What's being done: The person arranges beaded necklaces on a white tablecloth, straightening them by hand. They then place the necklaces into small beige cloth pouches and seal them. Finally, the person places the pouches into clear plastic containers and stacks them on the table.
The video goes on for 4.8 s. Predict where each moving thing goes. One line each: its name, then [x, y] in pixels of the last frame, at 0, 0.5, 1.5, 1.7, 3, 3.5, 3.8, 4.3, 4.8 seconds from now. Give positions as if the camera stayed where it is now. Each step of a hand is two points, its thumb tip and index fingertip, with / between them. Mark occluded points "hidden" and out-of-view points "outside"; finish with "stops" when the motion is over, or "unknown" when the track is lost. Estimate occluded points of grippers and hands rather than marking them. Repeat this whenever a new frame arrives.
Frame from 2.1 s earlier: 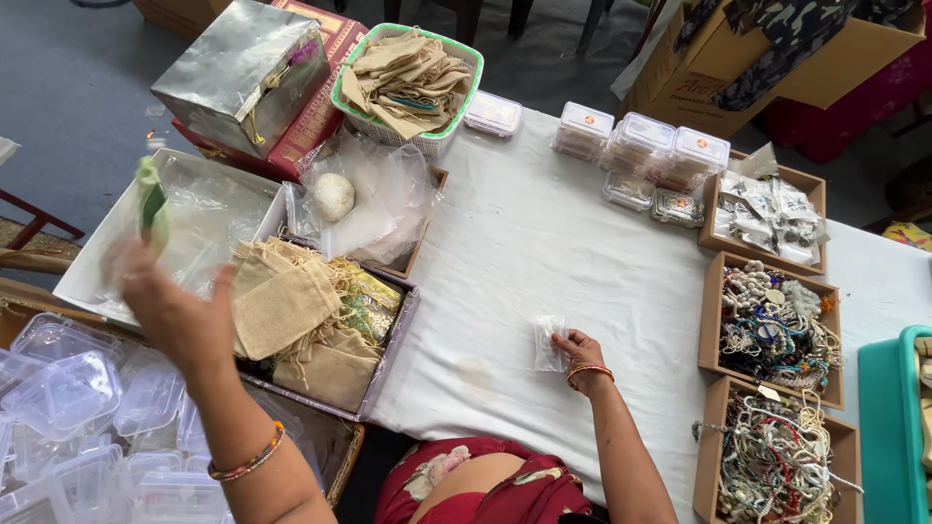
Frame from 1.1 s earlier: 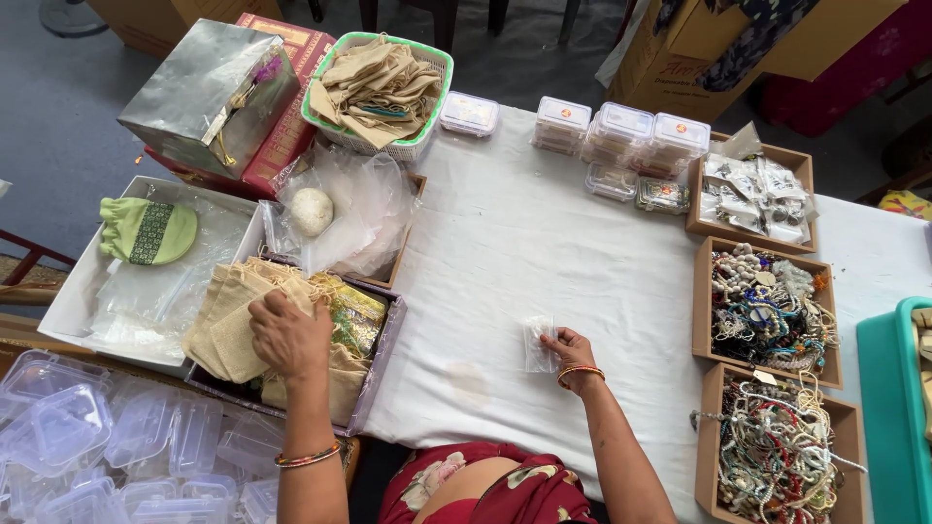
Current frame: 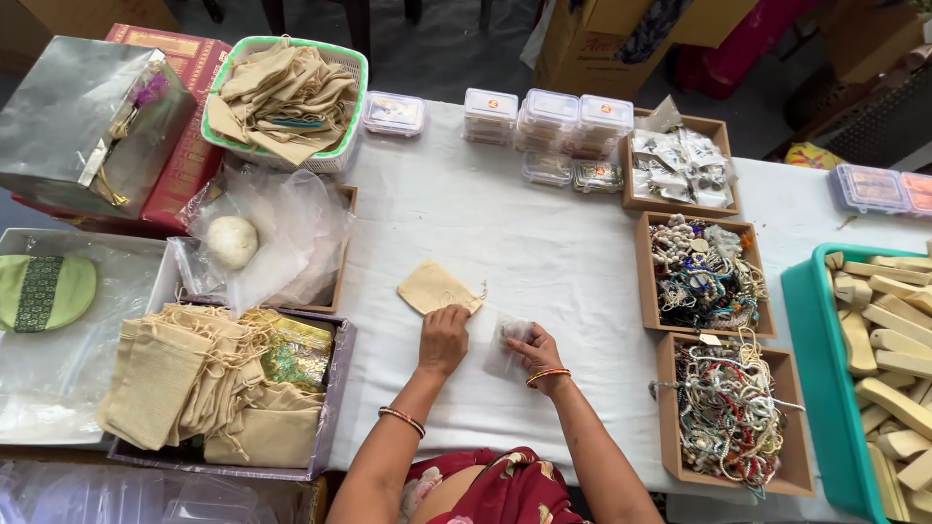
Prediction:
small clear plastic packet: [507, 346] [489, 343] [487, 357] [490, 351] [481, 334] [483, 334] [489, 339] stops
beige drawstring cloth pouch: [437, 290] [438, 292] [468, 295] stops
left hand: [464, 323]/[467, 315] [461, 324]/[464, 311] [473, 335]/[482, 325] [475, 332]/[484, 318] [458, 334]/[446, 322] [462, 326]/[437, 301] [462, 337]/[446, 301] [465, 342]/[454, 304] [477, 329]/[477, 314]
right hand: [510, 339]/[512, 326] [485, 321]/[489, 327] [484, 333]/[506, 327] [489, 326]/[505, 321] [483, 332]/[492, 324] [485, 332]/[489, 321] [483, 335]/[498, 330] [483, 342]/[503, 333] [487, 332]/[488, 324]

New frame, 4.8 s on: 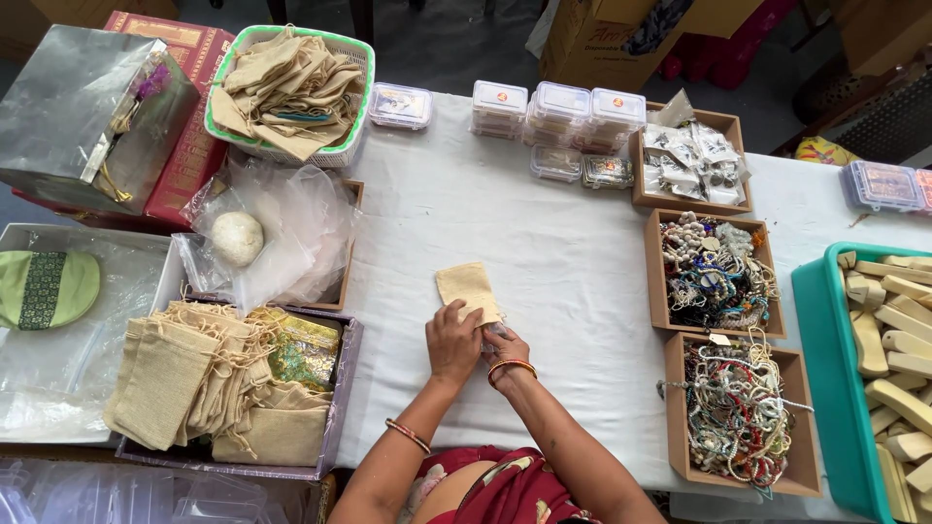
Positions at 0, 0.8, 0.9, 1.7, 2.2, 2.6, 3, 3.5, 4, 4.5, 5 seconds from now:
beige drawstring cloth pouch: [467, 293] [486, 298] [485, 294] [505, 278] [500, 282] [500, 283] [497, 285] [496, 289] [498, 290] [496, 292] [493, 300]
left hand: [478, 326]/[478, 311] [496, 331]/[496, 326] [490, 325]/[491, 317] [492, 319]/[489, 312] [494, 318]/[488, 308] [496, 329]/[486, 303] [484, 319]/[481, 313] [481, 327]/[475, 316] [481, 329]/[476, 309] [472, 319]/[467, 318] [465, 317]/[460, 313]
right hand: [487, 328]/[488, 320] [522, 305]/[497, 301] [515, 305]/[494, 300] [508, 331]/[506, 323] [500, 320]/[506, 299] [502, 324]/[504, 302] [492, 335]/[499, 307] [508, 311]/[502, 303] [504, 323]/[499, 298] [524, 318]/[525, 314] [526, 318]/[523, 316]

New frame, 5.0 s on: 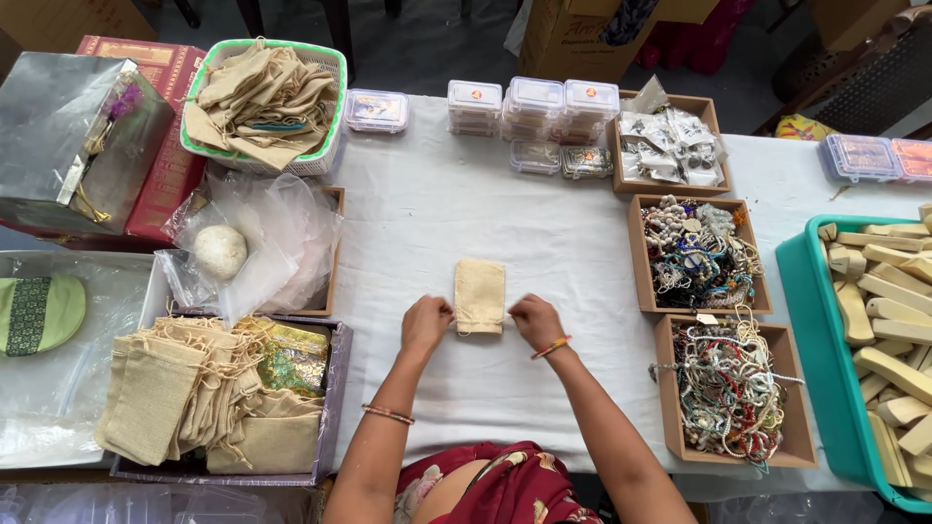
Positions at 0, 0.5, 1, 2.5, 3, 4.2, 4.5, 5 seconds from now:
beige drawstring cloth pouch: [479, 297] [479, 288] [477, 296] [475, 345] [474, 363] [491, 337] stops
clear plastic lidded container: hidden hidden hidden hidden hidden hidden [189, 505] outside
left hand: [452, 316]/[448, 313] [474, 325]/[467, 321] [470, 339]/[470, 324] [463, 334]/[462, 325] [464, 359]/[458, 337] [181, 496]/[99, 516] [239, 507]/[212, 492] outside
right hand: [513, 313]/[511, 311] [485, 319]/[480, 317] [486, 324]/[478, 317] [481, 337]/[488, 327] [482, 349]/[480, 336] [495, 329]/[499, 326] stops

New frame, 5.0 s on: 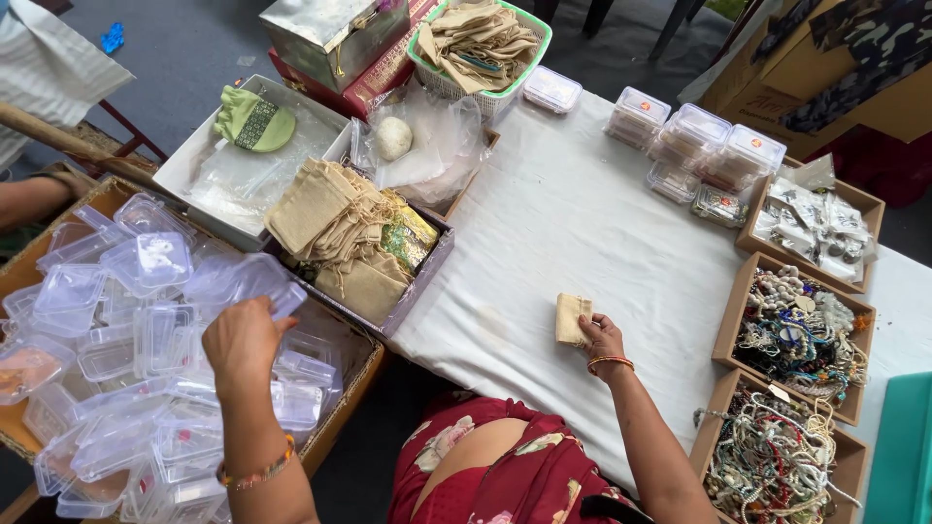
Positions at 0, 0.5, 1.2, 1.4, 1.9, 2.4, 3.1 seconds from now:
beige drawstring cloth pouch: [572, 319] [563, 329] [542, 299] stops
clear plastic lidded container: [262, 288] [521, 292] [543, 288] [543, 286] [544, 288] stops
left hand: [293, 322]/[267, 310] [519, 309]/[523, 306] [528, 321]/[524, 286] [526, 318]/[529, 296] [525, 317]/[525, 306] [523, 318]/[519, 302] [517, 316]/[525, 295]
right hand: [582, 314]/[583, 313] [574, 325]/[571, 322] [548, 310]/[545, 307] [534, 318]/[535, 307] [545, 316]/[558, 296] [543, 329]/[549, 301] [553, 332]/[563, 305]

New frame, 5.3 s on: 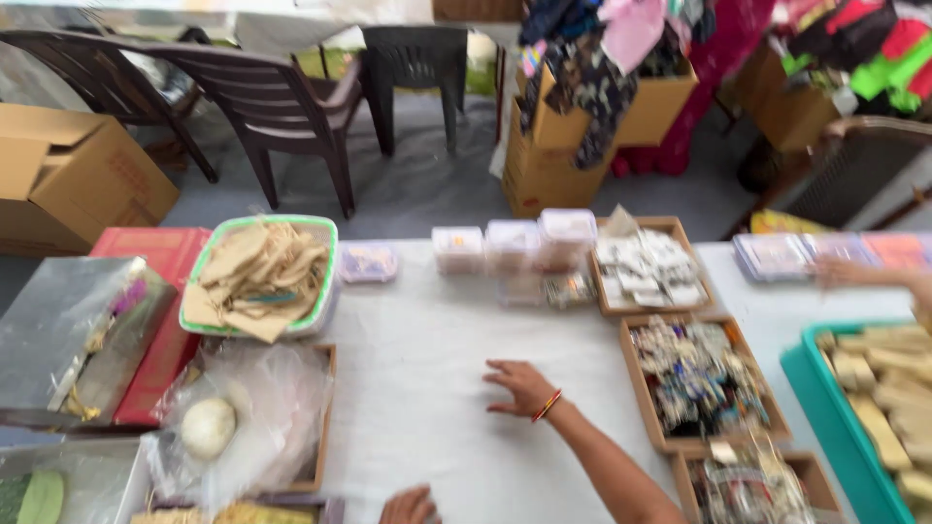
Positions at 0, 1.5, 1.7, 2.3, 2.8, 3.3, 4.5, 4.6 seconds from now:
grey-green beaded necklace: hidden [717, 467] [786, 463] outside [477, 438] [485, 444] [474, 425] [475, 420]
left hand: [440, 510]/[429, 497] [570, 522]/[569, 502] outside/[571, 510] [544, 521]/[486, 450] [405, 497]/[382, 469] [387, 461]/[383, 444] [397, 458]/[382, 437] [397, 456]/[387, 436]
right hand: [490, 408]/[486, 376] [711, 472]/[708, 464] [832, 450]/[855, 443] [714, 455]/[749, 459] [567, 438]/[568, 412] [546, 411]/[554, 389] [487, 420]/[505, 381] [429, 477]/[426, 425]

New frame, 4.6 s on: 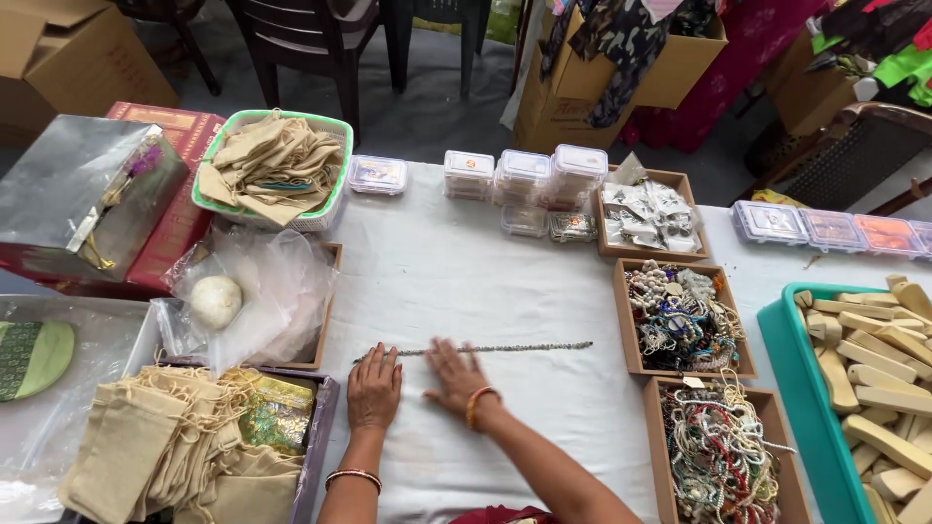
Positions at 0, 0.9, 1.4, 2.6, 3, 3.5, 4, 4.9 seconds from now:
right hand: [424, 395]/[427, 350] [438, 375]/[450, 336] [490, 349]/[512, 319] [561, 343]/[589, 326] [464, 365]/[484, 331] [432, 378]/[446, 336] [562, 355]/[588, 332] [435, 374]/[449, 334]

